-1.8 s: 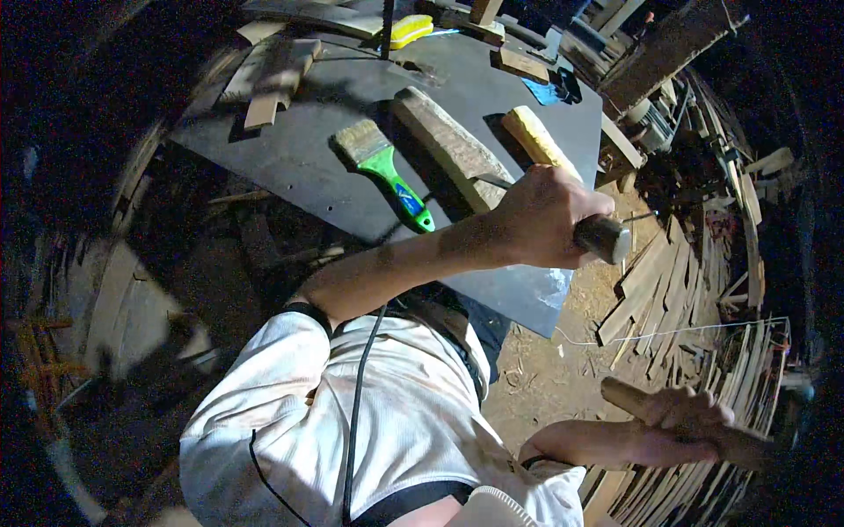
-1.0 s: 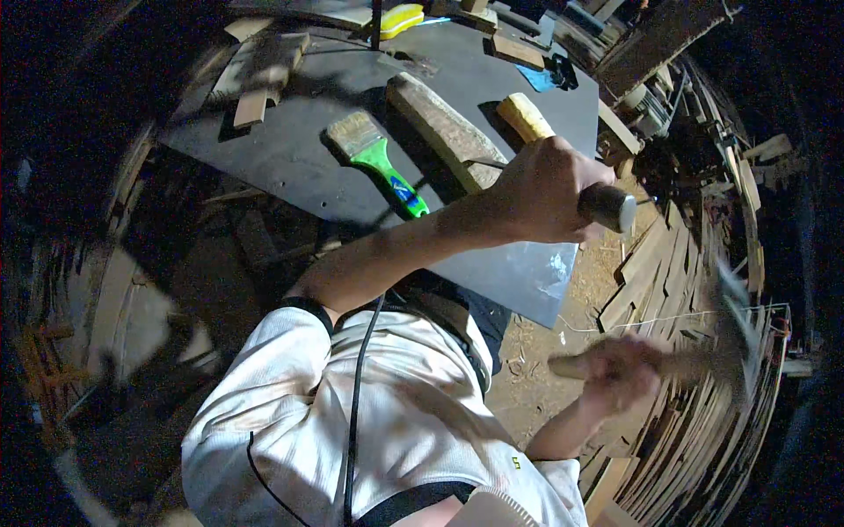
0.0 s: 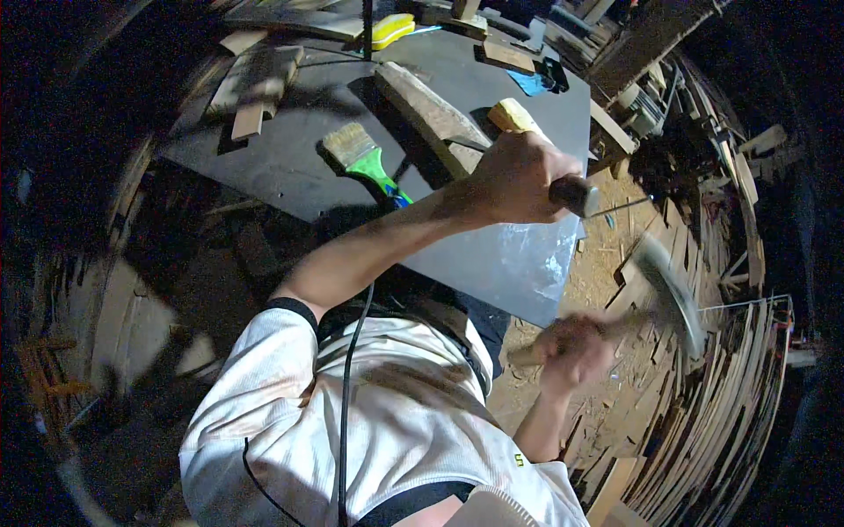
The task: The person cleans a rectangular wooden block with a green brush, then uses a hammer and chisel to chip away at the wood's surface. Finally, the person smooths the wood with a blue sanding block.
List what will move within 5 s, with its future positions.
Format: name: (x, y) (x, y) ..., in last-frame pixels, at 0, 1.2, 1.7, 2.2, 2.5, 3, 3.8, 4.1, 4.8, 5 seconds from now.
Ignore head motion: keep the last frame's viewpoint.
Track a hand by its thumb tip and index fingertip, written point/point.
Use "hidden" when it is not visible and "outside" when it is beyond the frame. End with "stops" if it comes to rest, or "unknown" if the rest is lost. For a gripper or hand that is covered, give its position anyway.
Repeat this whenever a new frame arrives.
claw hammer with wooden handle: (620, 328) (601, 309) (591, 315) (607, 319) (672, 342) (695, 378) (659, 369) (630, 318) (607, 314) (598, 319)
chisel with wooden handle: (530, 177) (424, 109) (468, 217) (536, 219) (544, 186) (543, 195) (530, 181) (516, 166) (436, 177) (456, 196)
rectangular brown wooden block: (431, 119) (429, 103) (451, 169) (451, 169) (451, 169) (451, 169) (451, 169) (451, 169) (430, 157) (411, 151)
left hand: (562, 199)/(561, 183) (441, 157)/(465, 123) (509, 256)/(528, 230) (579, 250)/(570, 231) (584, 207)/(575, 192) (574, 217)/(574, 196) (565, 197)/(559, 181) (550, 189)/(543, 174) (474, 226)/(487, 183) (507, 234)/(507, 212)
right hand: (593, 343)/(571, 331) (599, 319)/(573, 315) (595, 319)/(566, 321) (612, 324)/(585, 319) (678, 364)/(660, 335) (653, 378)/(632, 344) (622, 359)/(602, 337) (594, 319)/(573, 311) (609, 325)/(579, 324) (605, 325)/(573, 324)

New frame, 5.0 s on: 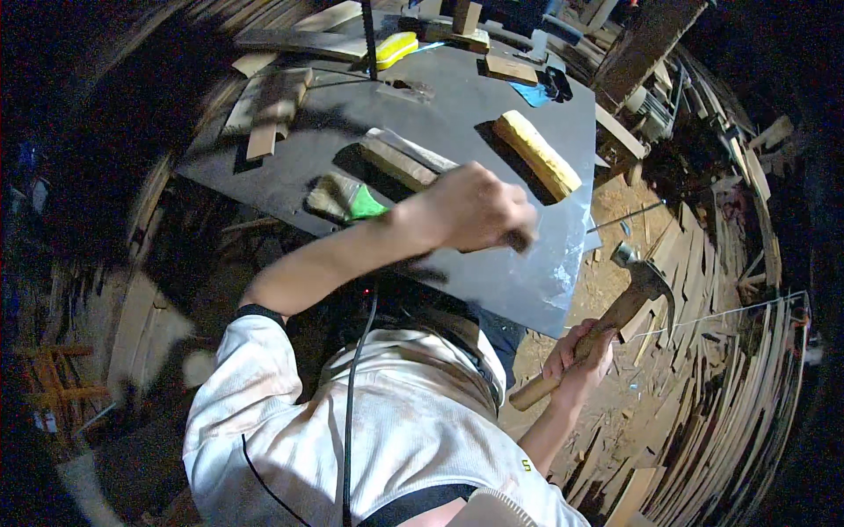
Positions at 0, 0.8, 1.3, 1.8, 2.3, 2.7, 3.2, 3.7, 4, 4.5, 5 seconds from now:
claw hammer with wooden handle: (608, 324) (709, 377) (652, 314) (629, 297) (591, 274) (610, 311) (598, 314) (668, 340) (649, 322) (628, 325) (604, 312)
chisel with wooden handle: (462, 207) (526, 178) (516, 183) (498, 167) (471, 166) (430, 173) (476, 249) (515, 236) (530, 216) (524, 213) (509, 196)
rectangular brown wooden block: (419, 169) (419, 169) (419, 169) (419, 169) (419, 169) (410, 145) (450, 166) stops
left hand: (513, 242)/(512, 220) (571, 192)/(564, 176) (559, 192)/(559, 175) (542, 183)/(542, 161) (513, 188)/(510, 175) (471, 221)/(483, 184) (510, 287)/(504, 272) (557, 272)/(545, 253) (582, 253)/(567, 234) (567, 250)/(556, 235) (546, 230)/(547, 215)
right hand: (615, 330)/(583, 330) (697, 380)/(692, 332) (635, 333)/(614, 318) (613, 320)/(590, 310) (590, 288)/(566, 295) (613, 321)/(586, 318) (603, 320)/(579, 318) (679, 356)/(660, 332) (673, 381)/(669, 348) (593, 383)/(603, 361) (584, 340)/(577, 341)

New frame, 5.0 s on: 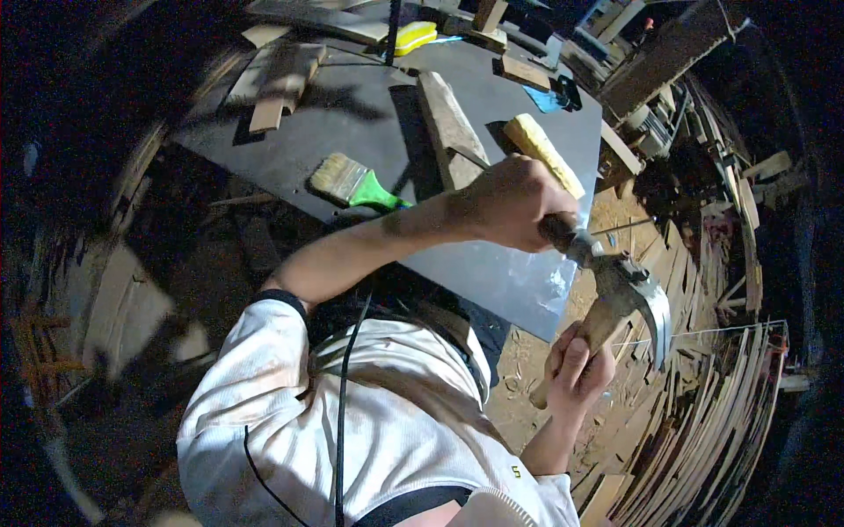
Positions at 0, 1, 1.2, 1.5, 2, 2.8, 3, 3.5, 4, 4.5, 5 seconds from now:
claw hammer with wooden handle: (600, 324) (585, 288) (554, 260) (568, 265) (573, 306) (589, 329) (613, 347) (628, 400) (595, 332) (570, 298) (587, 331)
chisel with wooden handle: (521, 202) (484, 158) (478, 142) (469, 138) (382, 106) (529, 264) (540, 249) (541, 229) (520, 197) (505, 179) (434, 154)
rectangular brown wooden block: (455, 137) (455, 137) (455, 137) (455, 137) (431, 97) (473, 168) (473, 168) (473, 168) (473, 168) (473, 168) (456, 135)
left hand: (552, 239)/(556, 224) (524, 187)/(516, 175) (519, 172)/(509, 160) (503, 162)/(497, 150) (446, 137)/(423, 95) (565, 311)/(561, 296) (576, 286)/(566, 270) (577, 258)/(569, 242) (553, 233)/(557, 218) (544, 213)/(539, 195) (481, 212)/(494, 166)
right hand: (579, 349)/(571, 349) (564, 292)/(547, 298) (547, 279)/(528, 290) (554, 273)/(535, 278) (566, 313)/(542, 312) (589, 331)/(571, 327) (623, 354)/(606, 340) (600, 412)/(595, 383) (578, 360)/(568, 355) (568, 325)/(544, 325) (583, 340)/(562, 332)

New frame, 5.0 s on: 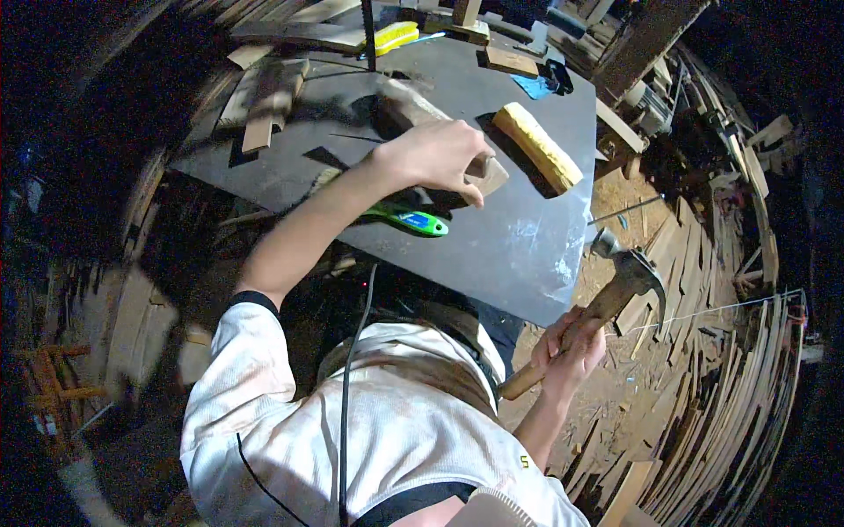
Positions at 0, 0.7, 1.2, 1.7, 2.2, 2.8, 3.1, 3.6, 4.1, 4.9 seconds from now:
claw hammer with wooden handle: (595, 315) (606, 318) (677, 291) (674, 334) (629, 311) (657, 312) (704, 323) (664, 311) (654, 287) (604, 267)
chisel with wooden handle: (422, 153) (525, 205) (520, 163) (522, 166) (501, 163) (499, 174) (495, 127) (499, 141) (487, 141) (445, 135)
rectangular brown wooden block: (439, 132) (384, 142) stops
left hand: (475, 205)/(484, 157) (585, 226)/(568, 208) (583, 174)/(564, 155) (578, 176)/(561, 168) (551, 182)/(553, 155) (552, 191)/(543, 176) (565, 136)/(542, 126) (558, 161)/(542, 142) (544, 150)/(541, 134) (505, 160)/(490, 151)
right hand: (590, 325)/(570, 318) (609, 326)/(584, 317) (679, 328)/(657, 295) (642, 337)/(623, 312) (619, 321)/(593, 305) (660, 333)/(644, 301) (717, 331)/(699, 302) (646, 308)/(613, 290) (620, 274)/(594, 273) (601, 271)/(574, 275)

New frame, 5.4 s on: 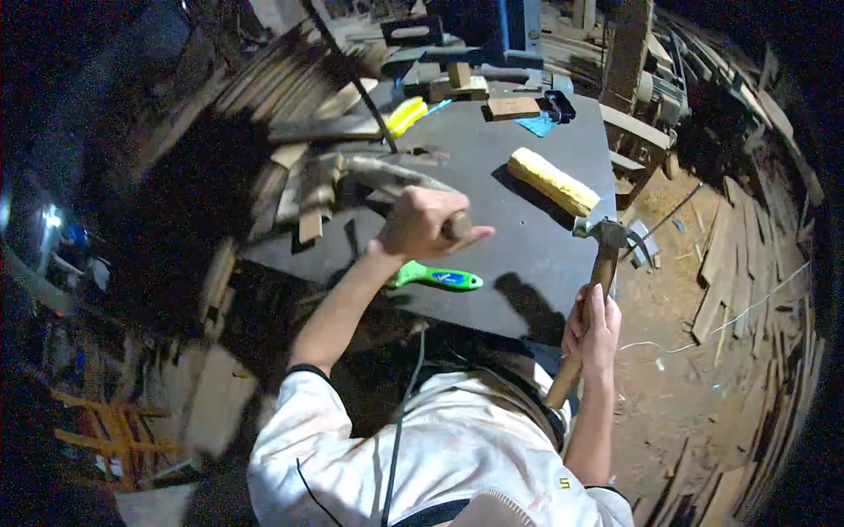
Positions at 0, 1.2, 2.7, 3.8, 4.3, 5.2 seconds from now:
claw hammer with wooden handle: (596, 287) (580, 298) (559, 280) (571, 273) stops
chisel with wooden handle: (422, 212) (391, 244) stops
rectangular brown wooden block: (402, 179) (406, 191) (452, 197) stops
blue sanding pad: (535, 124) (535, 124) (535, 124) (535, 124) (545, 122) (551, 132)
left hand: (485, 230)/(450, 222) (366, 204)/(355, 178) (395, 243)/(381, 222) (381, 240)/(372, 222) (384, 227)/(378, 209) (422, 221)/(410, 172)
right hand: (597, 286)/(581, 302) (563, 292)/(554, 286) (561, 298)/(561, 268) (550, 139)/(545, 135) (570, 133)/(573, 126) (558, 142)/(551, 113)

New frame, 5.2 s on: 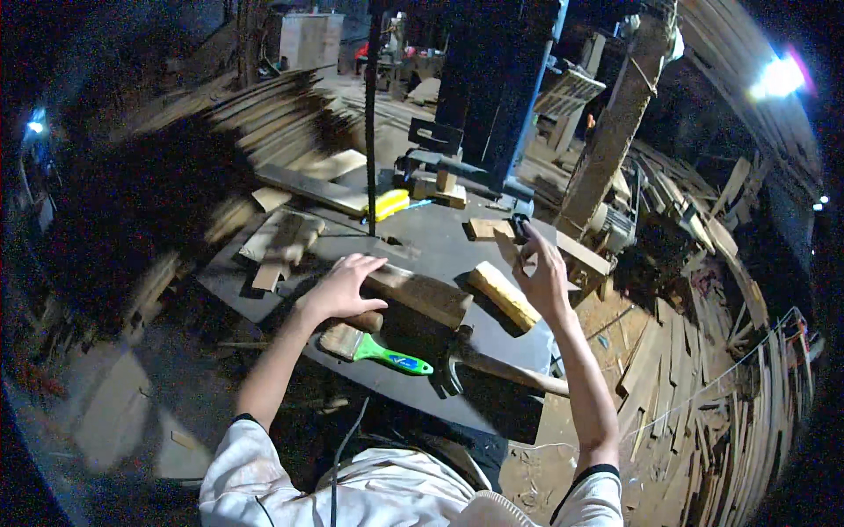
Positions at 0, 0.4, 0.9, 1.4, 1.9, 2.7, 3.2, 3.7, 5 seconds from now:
rectangular brown wooden block: (419, 294) (412, 285) (409, 280) (422, 280) (424, 282) (424, 283) (417, 285) (421, 282) (417, 274)
blue sanding pad: (527, 258) (474, 268) (428, 276) (439, 273) (402, 282) (421, 273) (463, 270) (436, 273) (435, 251)
left hand: (383, 305)/(384, 258) (385, 292)/(376, 266) (358, 299)/(358, 276) (378, 299)/(369, 265) (379, 304)/(364, 251) (368, 298)/(356, 243) (378, 304)/(360, 241) (386, 303)/(365, 244) (372, 277)/(368, 269)
right hand: (521, 263)/(523, 238) (435, 311)/(435, 294) (405, 300)/(397, 283) (413, 295)/(401, 274) (390, 304)/(377, 283) (399, 300)/(387, 280) (428, 290)/(422, 275) (419, 292)/(415, 279) (416, 287)/(407, 260)

